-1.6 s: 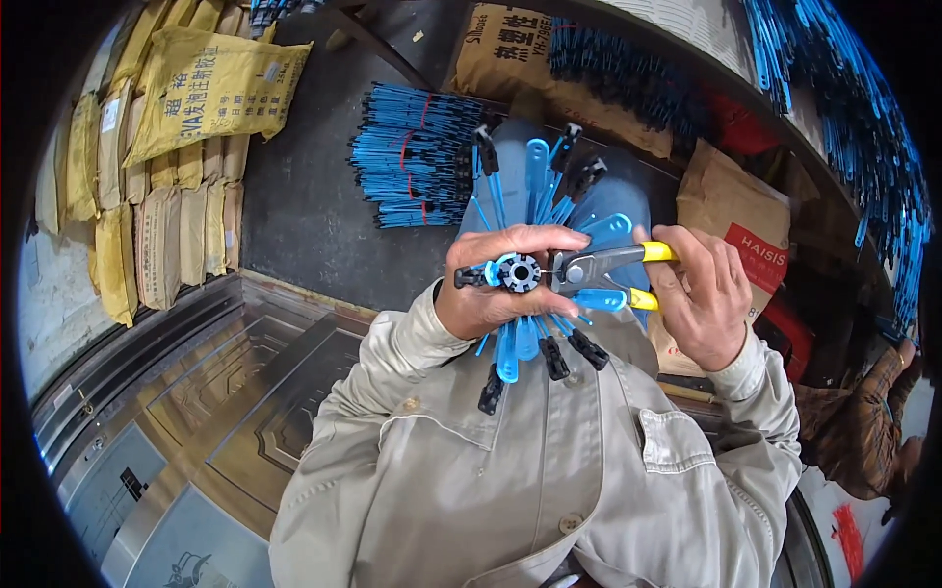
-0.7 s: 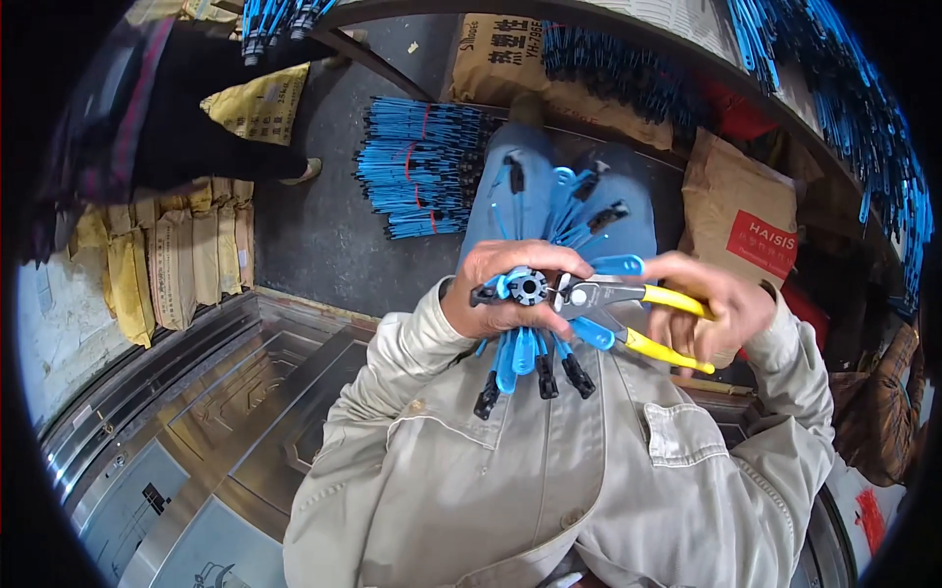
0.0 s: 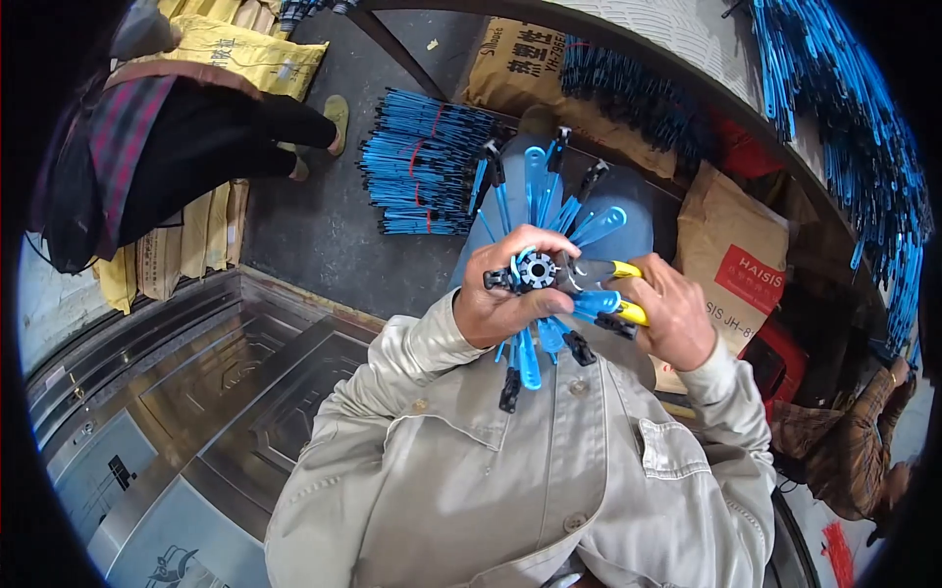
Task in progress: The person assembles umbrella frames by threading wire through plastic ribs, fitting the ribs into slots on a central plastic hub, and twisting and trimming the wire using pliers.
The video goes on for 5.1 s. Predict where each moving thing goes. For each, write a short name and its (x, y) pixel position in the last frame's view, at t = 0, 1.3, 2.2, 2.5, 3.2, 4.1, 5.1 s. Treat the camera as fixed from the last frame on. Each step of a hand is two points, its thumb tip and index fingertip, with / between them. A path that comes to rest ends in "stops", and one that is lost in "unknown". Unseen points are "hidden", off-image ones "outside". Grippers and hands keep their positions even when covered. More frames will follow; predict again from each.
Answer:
yellow-handled pliers: (615, 287) (625, 283) outside stops
blue umbrella frame with hub: (542, 272) (539, 213) outside outside outside outside outside
bundle of blue umbrella ribs: hidden hidden hidden hidden hidden outside (572, 57)
left hand: (575, 313)/(566, 252) (568, 268)/(562, 222) outside outside outside (393, 75)/(389, 59) outside
right hand: (620, 316)/(620, 283) (625, 313)/(639, 283) (545, 99)/(584, 31) outside outside unknown

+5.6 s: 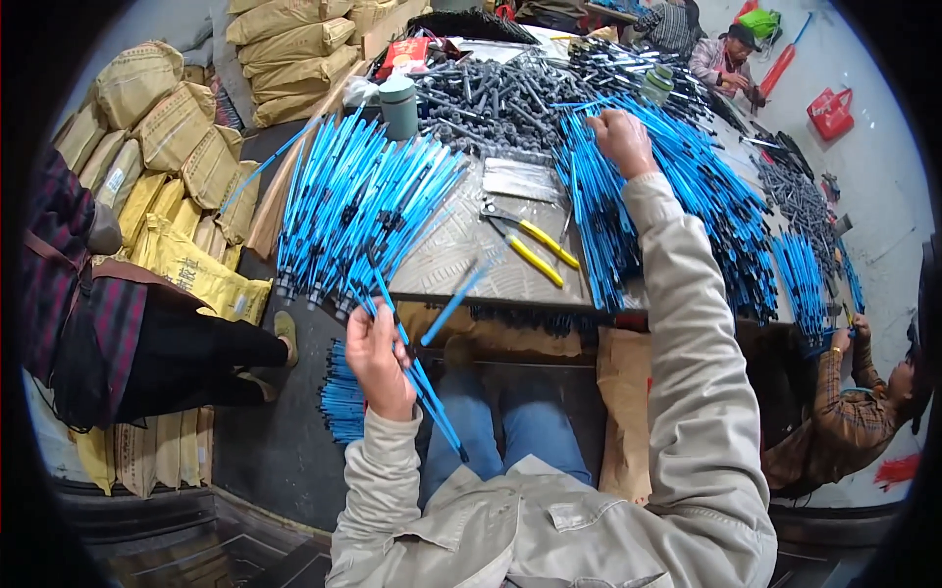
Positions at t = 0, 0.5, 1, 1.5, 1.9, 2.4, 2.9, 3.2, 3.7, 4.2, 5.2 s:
bundle of blue umbrella ribs: (412, 367) (415, 349) (484, 355) (494, 355) (404, 388) (444, 350) (496, 406) (495, 408) (489, 408) (444, 360) (466, 365)
handful of blue umbrella ribs: hidden hidden hidden hidden hidden (645, 126) (621, 170) (610, 164) (585, 153) (548, 233) (500, 318)
left hand: (378, 310)/(380, 309) (384, 328)/(397, 315) (431, 298)/(449, 273) (447, 308)/(448, 290) (365, 376)/(362, 347) (425, 343)/(445, 341) (502, 386)/(517, 405) (501, 379)/(519, 399) (499, 372)/(513, 390) (419, 311)/(436, 301) (429, 313)/(438, 300)
right hand: (587, 124)/(595, 129) (651, 135)/(650, 140) (598, 395)/(583, 405) (574, 411)/(553, 418) (656, 171)/(655, 175) (647, 139)/(658, 123) (653, 190)/(658, 178) (638, 184)/(647, 182) (622, 164)/(628, 165) (589, 297)/(567, 315) (560, 393)/(542, 393)

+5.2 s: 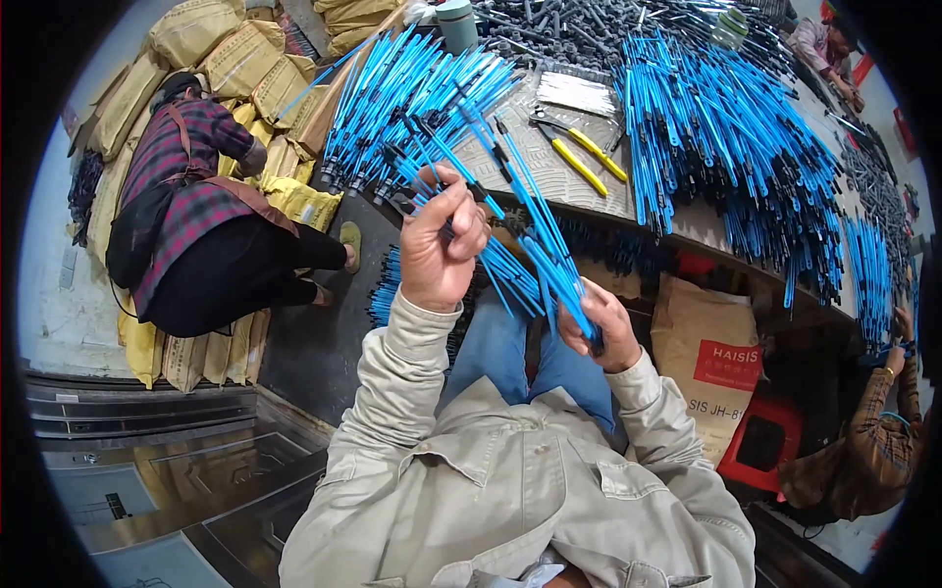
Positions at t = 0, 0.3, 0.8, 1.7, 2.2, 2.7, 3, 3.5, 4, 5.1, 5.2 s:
bundle of blue umbrella ribs: (478, 243) (486, 250) (465, 240) (506, 239) (504, 246) (516, 255) (506, 255) (468, 227) (463, 225) (493, 283) (500, 286)
handful of blue umbrella ribs: (533, 213) (549, 207) (543, 221) (522, 187) (557, 213) (558, 171) (541, 178) (503, 206) hidden hidden hidden
left hand: (446, 184)/(456, 174) (418, 191)/(456, 199) (434, 165)/(458, 183) (466, 168)/(501, 192) (557, 241)/(543, 218) (555, 237)/(537, 214) (534, 220)/(523, 214) (450, 179)/(446, 168) (430, 168)/(434, 172) (460, 248)/(495, 248) (486, 250)/(514, 251)
right hand: (585, 304)/(569, 303) (584, 298)/(574, 298) (582, 313)/(580, 310) (535, 283)/(532, 274) (561, 266)/(563, 266) (552, 261)/(556, 263) (551, 258)/(550, 257) (563, 293)/(562, 282) (559, 323)/(559, 312) (713, 97)/(718, 97) (718, 98)/(724, 99)

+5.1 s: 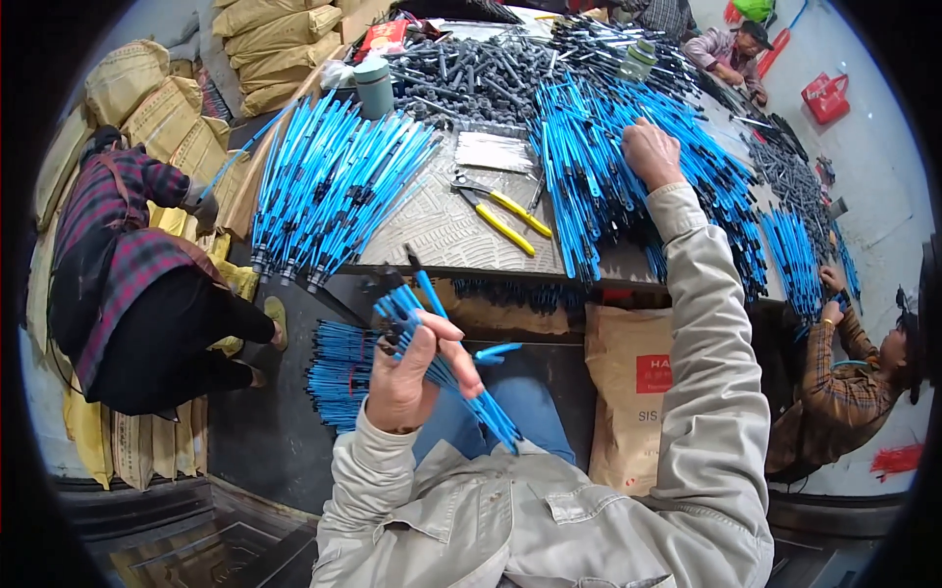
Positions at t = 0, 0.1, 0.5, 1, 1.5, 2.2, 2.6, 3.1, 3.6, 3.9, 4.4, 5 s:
bundle of blue umbrella ribs: (449, 367) (452, 366) (504, 367) (462, 328) (486, 331) (454, 315) (473, 336) (465, 311) (441, 330) (423, 338) (422, 337) (445, 354)
blue umbrella rib with black joints: hidden (641, 164) (678, 148) (694, 278) (531, 315) hidden hidden hidden hidden hidden hidden hidden
blue umbrella rib with black joints: hidden hidden hidden hidden hidden hidden (695, 135) (583, 286) (477, 317) hidden hidden hidden
blue umbrella rib with black joints: hidden hidden hidden hidden hidden hidden hidden hidden hidden hidden (570, 131) (606, 138)
left hand: (412, 339)/(444, 333) (434, 334)/(459, 329) (519, 344)/(539, 347) (453, 283)/(480, 274) (464, 294)/(479, 272) (447, 292)/(453, 275) (479, 302)/(491, 298) (450, 263)/(467, 250) (432, 279)/(428, 268) (400, 301)/(410, 289) (426, 327)/(443, 317) (444, 317)/(459, 314)
right hand: (625, 136)/(629, 135) (629, 137)/(635, 136) (653, 92)/(650, 94) (697, 297)/(679, 305) (540, 332)/(535, 349) (651, 125)/(661, 127) (711, 155)/(712, 154) (632, 322)/(630, 309) (545, 346)/(547, 339) (560, 216)/(558, 218) (572, 135)/(579, 137) (629, 150)/(624, 162)

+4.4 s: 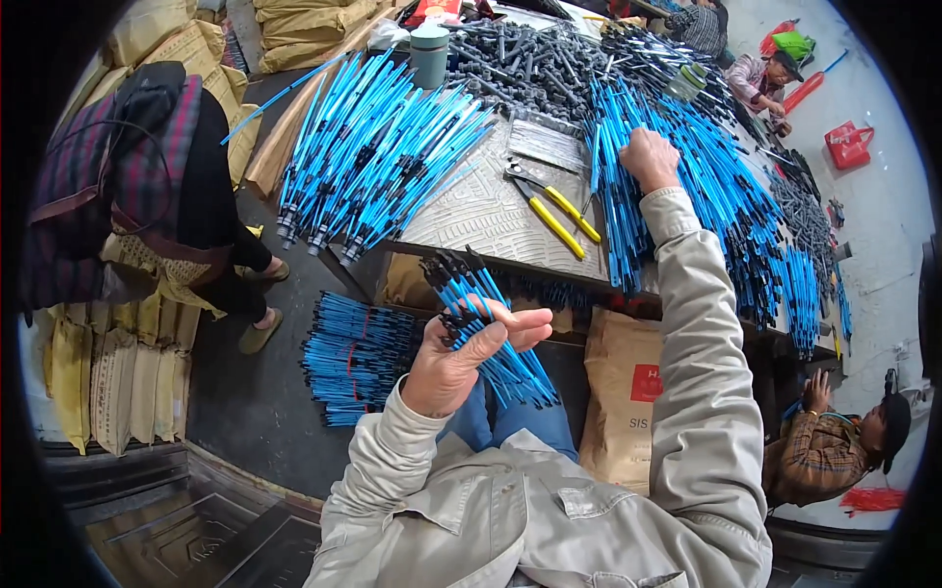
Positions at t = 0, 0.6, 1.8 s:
blue umbrella rib with black joints: (626, 140) (674, 160) (519, 322)
left hand: (496, 326)/(512, 316) (503, 314)/(515, 312) (503, 303)/(488, 283)
right hand: (627, 145)/(632, 147) (694, 175)/(684, 186) (561, 425)/(558, 411)

